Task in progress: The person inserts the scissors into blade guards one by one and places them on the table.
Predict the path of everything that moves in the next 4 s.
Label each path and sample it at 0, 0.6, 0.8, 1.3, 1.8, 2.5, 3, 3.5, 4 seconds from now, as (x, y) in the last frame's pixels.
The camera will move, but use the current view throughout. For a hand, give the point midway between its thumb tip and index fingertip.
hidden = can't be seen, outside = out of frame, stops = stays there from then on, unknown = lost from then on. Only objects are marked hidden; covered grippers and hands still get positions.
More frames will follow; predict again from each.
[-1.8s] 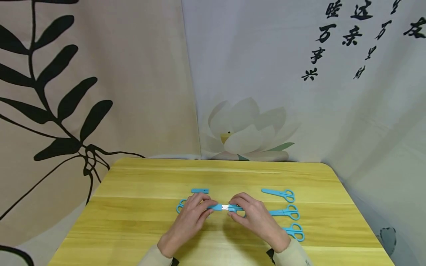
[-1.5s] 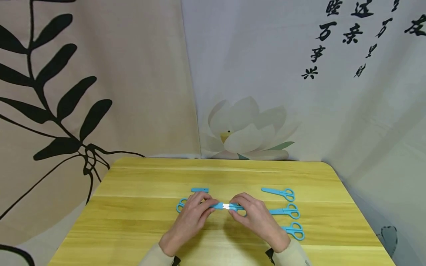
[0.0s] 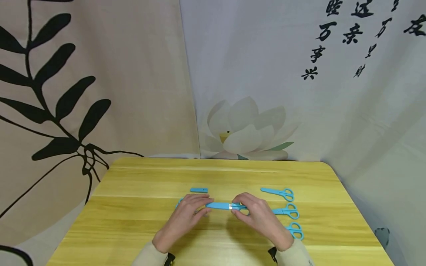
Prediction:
blue-handled scissors: (235, 206) (233, 207) (233, 208) (233, 208) (231, 208) (232, 211) (237, 208) (251, 197) (254, 196)
blue blade guard: (218, 205) (216, 206) (216, 207) (216, 207) (217, 207) (218, 211) (223, 209) (238, 196) (242, 196)
left hand: (209, 206) (209, 207) (209, 207) (209, 207) (210, 207) (210, 211) (205, 210) (191, 209) (185, 209)
right hand: (228, 208) (227, 209) (226, 209) (226, 209) (224, 209) (224, 211) (231, 209) (245, 198) (247, 197)

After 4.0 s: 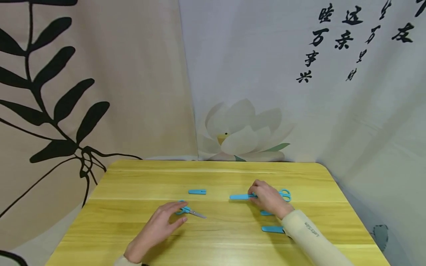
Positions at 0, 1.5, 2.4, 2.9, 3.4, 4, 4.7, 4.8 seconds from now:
blue-handled scissors: (190, 211) (190, 211) (177, 213) (195, 216) (206, 219) (205, 218) (212, 214) (211, 215)
left hand: (184, 211) (148, 209) (146, 212) (153, 210) (159, 210) (159, 210) (166, 206) (170, 203)
right hand: (245, 198) (198, 211) (173, 224) (186, 233) (204, 233) (200, 218) (205, 220) (206, 219)

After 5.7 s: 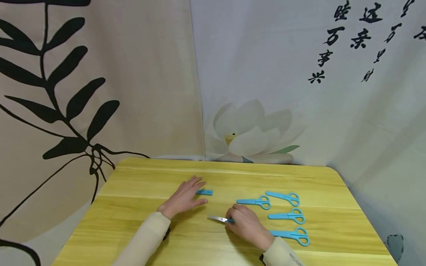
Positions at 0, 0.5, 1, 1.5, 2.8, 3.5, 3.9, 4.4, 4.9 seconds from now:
blue-handled scissors: (228, 220) (234, 217) (237, 216) (238, 213) (225, 192) (224, 193) stops
right hand: (224, 222) (229, 219) (232, 216) (232, 214) (220, 192) (218, 191) stops

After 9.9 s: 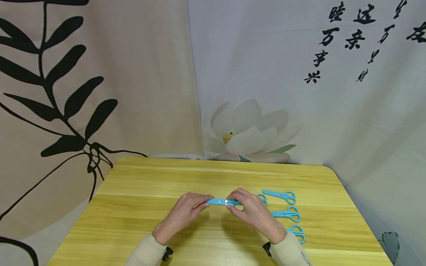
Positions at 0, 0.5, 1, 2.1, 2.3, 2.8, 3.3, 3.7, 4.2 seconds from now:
blue-handled scissors: (230, 202) (229, 203) (229, 203) (228, 203) (229, 204) (233, 211) (236, 213) (244, 220) (248, 223)
blue blade guard: (215, 202) (215, 202) (215, 202) (215, 203) (215, 204) (219, 211) (222, 214) (230, 219) (234, 222)
left hand: (209, 202) (208, 202) (208, 203) (208, 203) (208, 205) (212, 212) (213, 213) (202, 208) (194, 206)
right hand: (223, 204) (222, 205) (222, 205) (221, 204) (221, 205) (226, 212) (230, 215) (237, 221) (241, 224)

